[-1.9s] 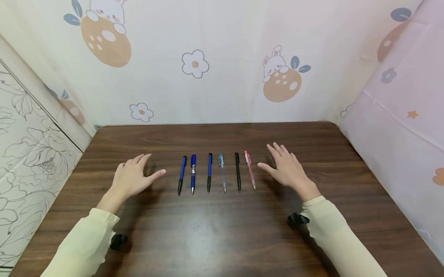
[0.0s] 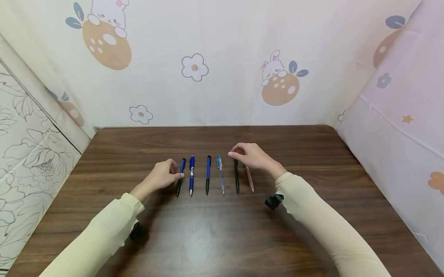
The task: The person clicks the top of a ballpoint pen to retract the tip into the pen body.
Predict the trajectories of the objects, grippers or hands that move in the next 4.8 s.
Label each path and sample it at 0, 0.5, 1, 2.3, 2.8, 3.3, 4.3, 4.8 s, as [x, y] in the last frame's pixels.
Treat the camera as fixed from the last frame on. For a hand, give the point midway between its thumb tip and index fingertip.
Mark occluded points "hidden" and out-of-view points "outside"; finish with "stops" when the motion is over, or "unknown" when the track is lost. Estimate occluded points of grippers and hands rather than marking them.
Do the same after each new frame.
blue pen with black grip: [180, 177] [180, 177] [181, 177] [179, 169] [188, 170] [195, 171] [210, 173] [213, 175]
left hand: [185, 171] [187, 174] [189, 179] [187, 169] [196, 171] [203, 172] [219, 173] [221, 174]
right hand: [237, 153] [229, 149] [225, 151] [227, 157] [225, 159] [225, 158] [225, 151] [221, 153]

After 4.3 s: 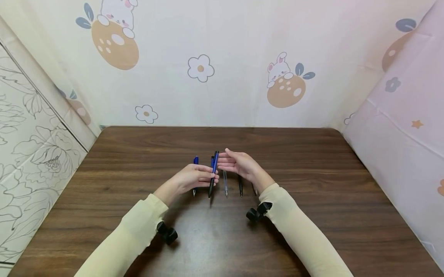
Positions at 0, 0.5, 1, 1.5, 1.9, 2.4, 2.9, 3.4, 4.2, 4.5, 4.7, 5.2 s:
left hand: [222, 175] [224, 176] [228, 177] [229, 178] [228, 180] stops

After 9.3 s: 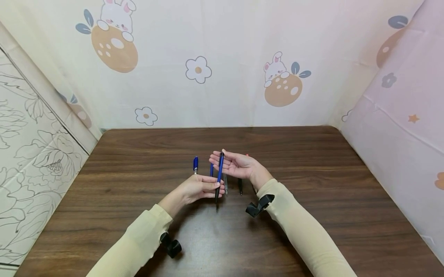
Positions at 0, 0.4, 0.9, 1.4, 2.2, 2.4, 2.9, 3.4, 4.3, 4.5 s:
blue pen with black grip: [219, 177] [218, 177] [218, 178] [217, 179] [208, 180] [204, 181] [190, 176] [178, 175] [166, 174] [165, 174]
left hand: [228, 185] [227, 184] [226, 181] [224, 181] [216, 181] [212, 181] [198, 177] [185, 175] [171, 177] [171, 178]
right hand: [224, 151] [225, 150] [224, 151] [224, 152] [227, 155] [228, 155] [235, 158] [240, 159] [245, 162] [245, 163]

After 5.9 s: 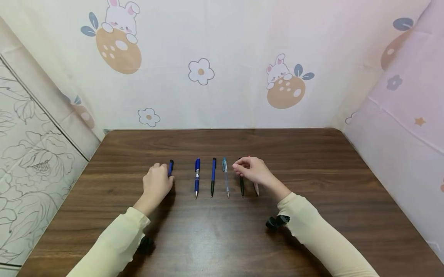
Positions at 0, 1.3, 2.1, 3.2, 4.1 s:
blue pen with white patterned barrel: [197, 178] [197, 178] [198, 177] [208, 177] [215, 180]
left hand: [175, 176] [203, 178] [204, 181] [216, 178] [222, 181]
right hand: [240, 167] [234, 164] [224, 162] [224, 161] [227, 157]

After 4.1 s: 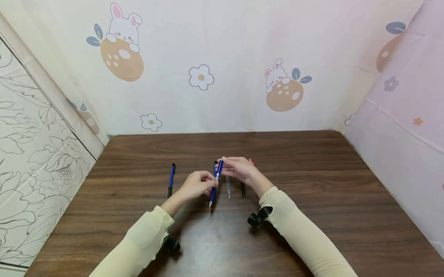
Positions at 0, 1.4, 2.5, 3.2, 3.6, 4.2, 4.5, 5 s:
left hand: [223, 184] [230, 185] stops

